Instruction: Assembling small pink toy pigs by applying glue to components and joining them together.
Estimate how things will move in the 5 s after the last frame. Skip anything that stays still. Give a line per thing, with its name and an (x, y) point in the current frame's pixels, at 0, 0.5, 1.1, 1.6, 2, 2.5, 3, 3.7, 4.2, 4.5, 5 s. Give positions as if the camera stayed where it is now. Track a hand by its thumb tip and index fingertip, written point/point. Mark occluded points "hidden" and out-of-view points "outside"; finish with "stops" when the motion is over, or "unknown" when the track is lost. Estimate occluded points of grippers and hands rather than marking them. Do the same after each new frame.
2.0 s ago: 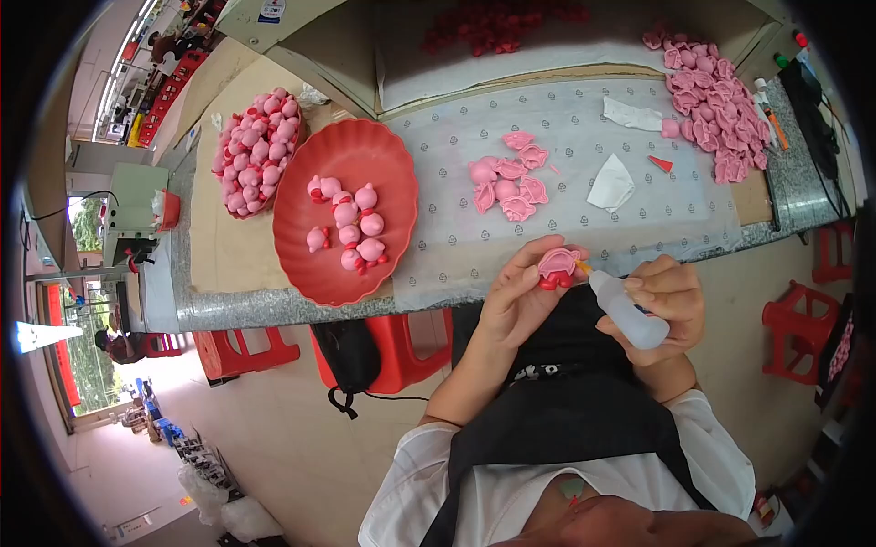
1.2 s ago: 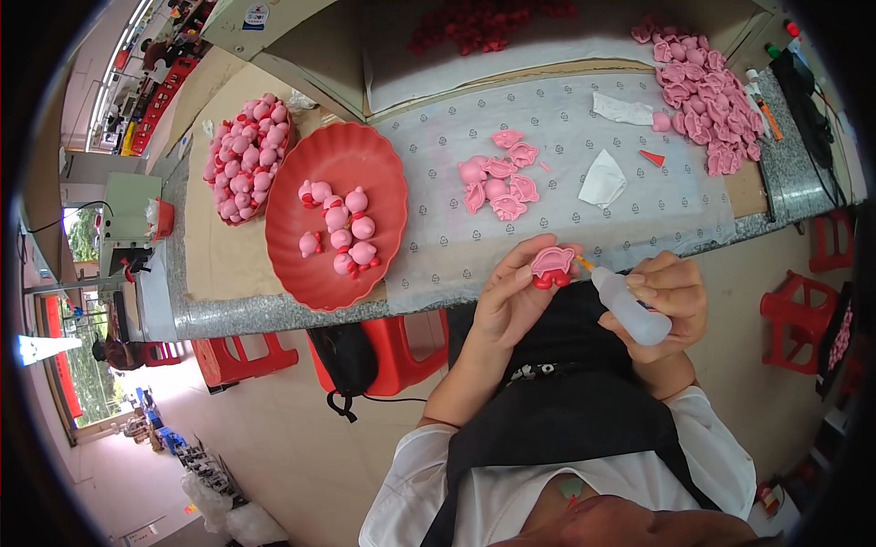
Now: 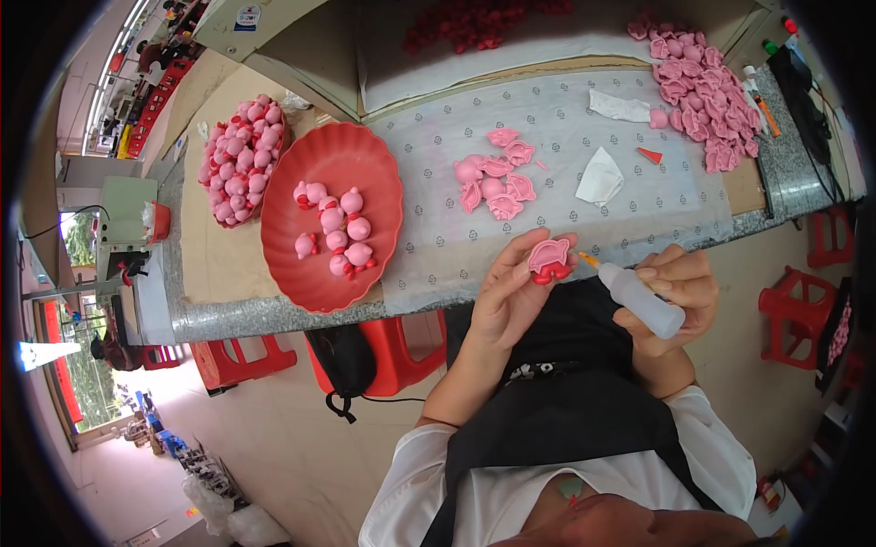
translucent glue bottle with orange nozzle: (641, 299) (626, 304) (618, 316) (626, 307) (635, 307) (636, 317) (620, 321) (613, 318) (606, 315) (630, 294) (674, 140)
pink toy shell with red feet: (549, 260) (550, 259) (547, 257) (547, 257) (545, 257) (547, 257) (546, 259) hidden hidden (542, 258) (506, 234)
right hand: (602, 316)/(654, 284) (587, 326)/(636, 293) (581, 329)/(625, 303) (585, 327)/(638, 295) (596, 330)/(649, 292) (601, 341)/(654, 300) (585, 343)/(631, 306) (576, 344)/(625, 303) (569, 338)/(615, 302) (596, 314)/(648, 279) (676, 147)/(682, 121)

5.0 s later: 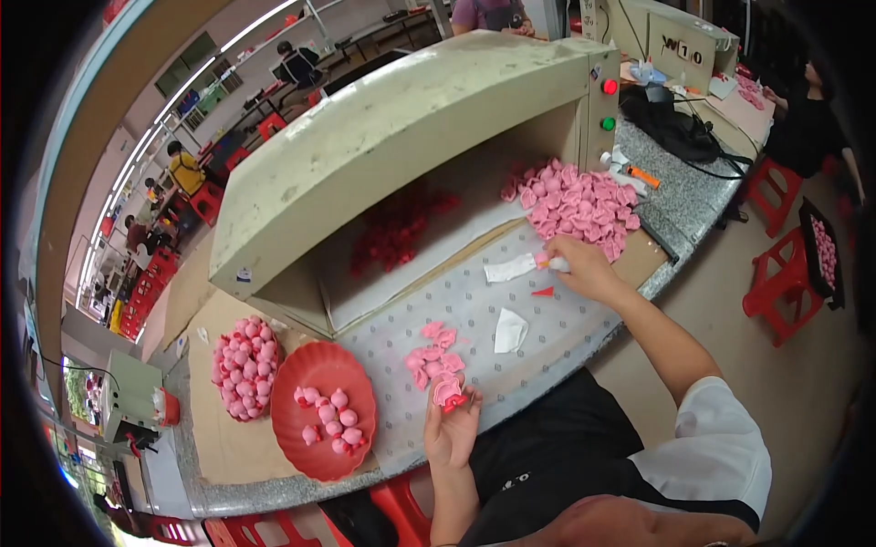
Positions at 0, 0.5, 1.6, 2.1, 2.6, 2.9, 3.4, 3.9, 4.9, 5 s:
translucent glue bottle with orange nozzle: (558, 264) (564, 283) (542, 354) (527, 375) (525, 377) (527, 376) (521, 378) (522, 385) (543, 398) (553, 401)
pink toy shell with red feet: (449, 394) (449, 390) (477, 378) (492, 392) (494, 394) (499, 393) (504, 406) (504, 400) (507, 397) (519, 397)
rounded pink toy half shell: (542, 258) (551, 282) (506, 365) (491, 389) (494, 389) (498, 390) (499, 403) (498, 398) (509, 395) (520, 396)
left hand: (430, 405)/(437, 377) (429, 402)/(437, 374) (455, 389)/(466, 358) (479, 397)/(482, 364) (485, 401)/(486, 364) (500, 404)/(486, 365) (500, 417)/(505, 382) (501, 409)/(510, 385) (512, 407)/(503, 394) (514, 408)/(503, 399)
right hand: (564, 267)/(557, 246) (555, 293)/(556, 274) (517, 376)/(506, 349) (506, 401)/(491, 378) (506, 406)/(490, 375) (511, 406)/(493, 383) (515, 405)/(497, 395) (513, 386)/(495, 394) (510, 407)/(511, 381) (514, 409)/(515, 386)

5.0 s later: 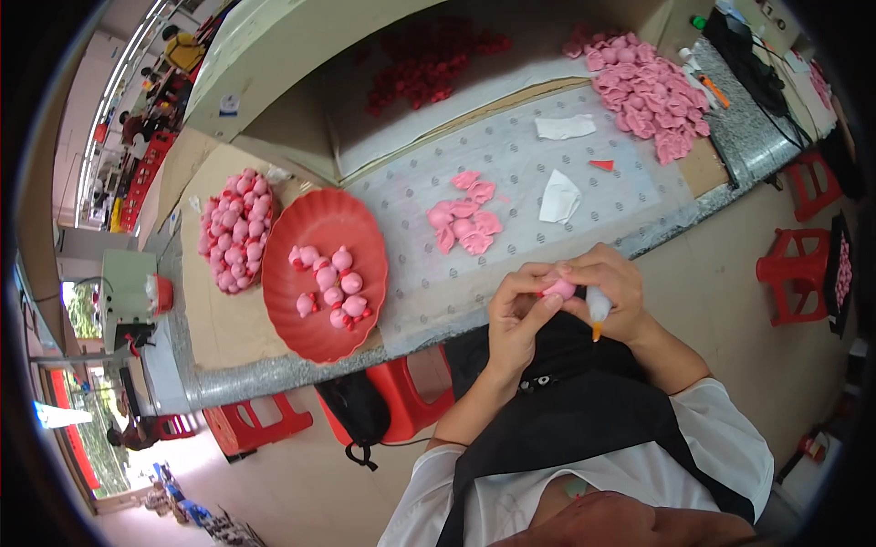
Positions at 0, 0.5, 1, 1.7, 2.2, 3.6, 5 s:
translucent glue bottle with orange nozzle: (598, 302) (574, 312) (589, 291) (581, 277) (576, 279) (545, 261) (549, 300)
pink toy shell with red feet: (558, 290) (547, 297) (541, 295) (528, 293) (524, 297) (514, 291) (498, 296)
rounded pink toy half shell: (561, 289) (550, 297) (543, 296) (530, 293) (525, 295) hidden hidden
folded white tissue: (558, 198) (558, 198) (558, 198) (558, 198) (558, 198) (505, 279) (501, 288)
left hand: (549, 303)/(539, 289) (533, 299)/(522, 288) (520, 304)/(515, 289) (512, 307)/(509, 294) (548, 316)/(515, 271) (490, 288)/(507, 266) (516, 288)/(493, 269)
right hand: (551, 304)/(558, 275) (556, 304)/(566, 292) (550, 312)/(554, 280) (546, 304)/(552, 290) (544, 301)/(547, 285) (522, 282)/(511, 262) (508, 297)/(517, 279)

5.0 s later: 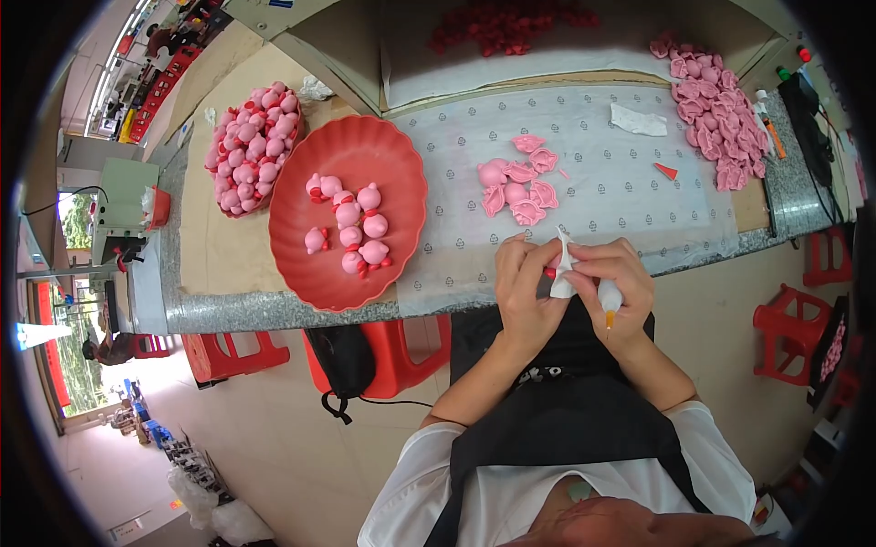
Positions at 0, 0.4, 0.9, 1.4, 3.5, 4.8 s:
translucent glue bottle with orange nozzle: (610, 294) (662, 262) (624, 286) (622, 287) (632, 255) (604, 273)
pink toy shell with red feet: (554, 272) (551, 248) (587, 273) (588, 272) (548, 245) (556, 257)
rounded pink toy half shell: hidden (555, 247) (590, 273) (590, 272) (551, 240) (560, 254)
folded white tissue: (563, 265) (619, 240) (627, 198) (627, 198) (585, 240) (598, 204)
left hand: (570, 268)/(557, 241) (569, 258)/(548, 232) (594, 293)/(582, 259) (594, 286)/(589, 272) (556, 249)/(538, 230) (571, 265)/(551, 237)
right hand: (566, 277)/(586, 262) (624, 248)/(636, 239) (583, 284)/(593, 252) (581, 287)/(589, 256) (591, 246)/(588, 239) (567, 275)/(568, 244)

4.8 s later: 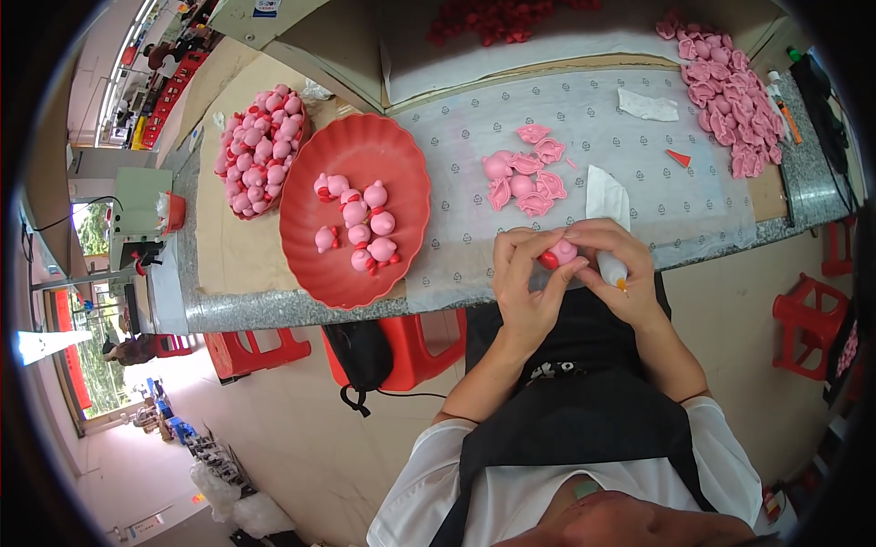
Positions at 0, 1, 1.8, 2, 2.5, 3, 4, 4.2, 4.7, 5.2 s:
translucent glue bottle with orange nozzle: (612, 268) (625, 260) (610, 98) (548, 37) (625, 87) (619, 253) (618, 266) (617, 270) (647, 151) (520, 35)
pink toy shell with red feet: (560, 253) (563, 254) (352, 254) (352, 254) (339, 252) (533, 236) (564, 239) (564, 240) (376, 198) (363, 237)
rounded pink toy half shell: (564, 250) (565, 254) (352, 253) (352, 253) (339, 252) (533, 232) (564, 235) (565, 235) (376, 195) (363, 237)
left hand: (578, 260)/(556, 232) (573, 275)/(553, 233) (492, 199)/(471, 158) (556, 185)/(547, 147) (354, 249)/(332, 243) (525, 250)/(515, 201) (558, 261)/(553, 209) (558, 259)/(554, 209) (433, 202)/(413, 173) (543, 154)/(543, 141)
right hand: (573, 271)/(573, 239) (587, 263)/(587, 249) (588, 105)/(586, 88) (535, 46)/(535, 28) (603, 97)/(594, 68) (578, 263)/(577, 213) (569, 266)/(584, 245) (568, 267)/(584, 246) (614, 149)/(616, 132) (515, 42)/(518, 24)

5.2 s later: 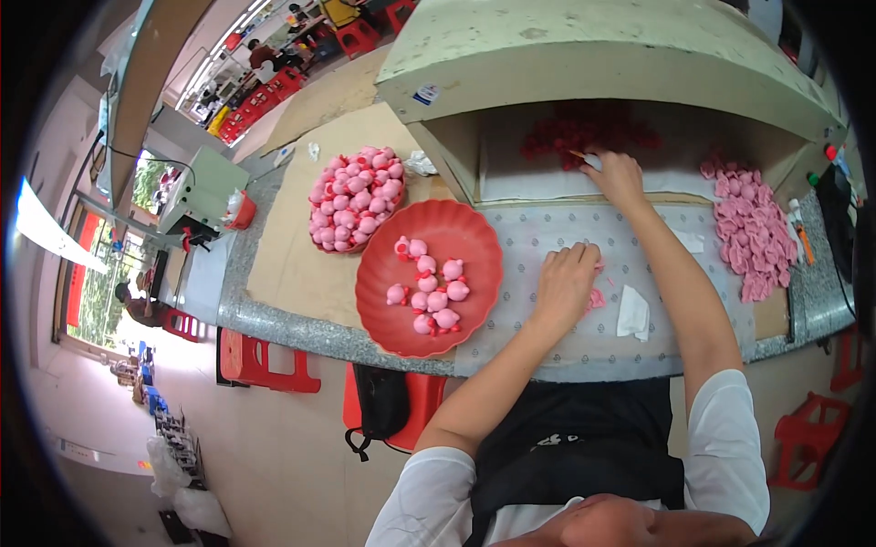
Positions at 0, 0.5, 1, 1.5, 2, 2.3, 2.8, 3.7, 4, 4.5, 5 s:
translucent glue bottle with orange nozzle: (594, 161) (659, 228) (660, 329) (645, 347) (648, 360) (647, 363) (642, 346) (657, 339) (655, 355) (641, 361) (703, 352)
hollow pink toy half shell: (588, 272) (580, 278) (602, 315) (613, 333) (616, 349) (614, 357) (617, 351) (623, 339) (625, 357) (612, 359) (603, 343)
small red toy feet piece: hidden (615, 225) (624, 315) (624, 329) (627, 349) (624, 360) (615, 343) (634, 336) (633, 362) (623, 361) (600, 358)
left hand: (593, 268)/(595, 258) (588, 278)/(586, 263) (603, 320)/(600, 300) (606, 342)/(612, 327) (616, 349)/(598, 352) (617, 352)/(597, 356) (608, 326)/(597, 338) (616, 349)/(614, 317) (614, 378)/(622, 344) (604, 376)/(612, 337) (581, 346)/(605, 322)
right hand: (589, 167)/(594, 151) (630, 228)/(631, 225) (625, 327)/(626, 304) (620, 340)/(623, 321) (618, 360)/(622, 342) (611, 369)/(617, 354) (617, 348)/(616, 333) (630, 345)/(632, 332) (633, 358)/(632, 348) (624, 363)/(619, 340) (688, 362)/(706, 333)

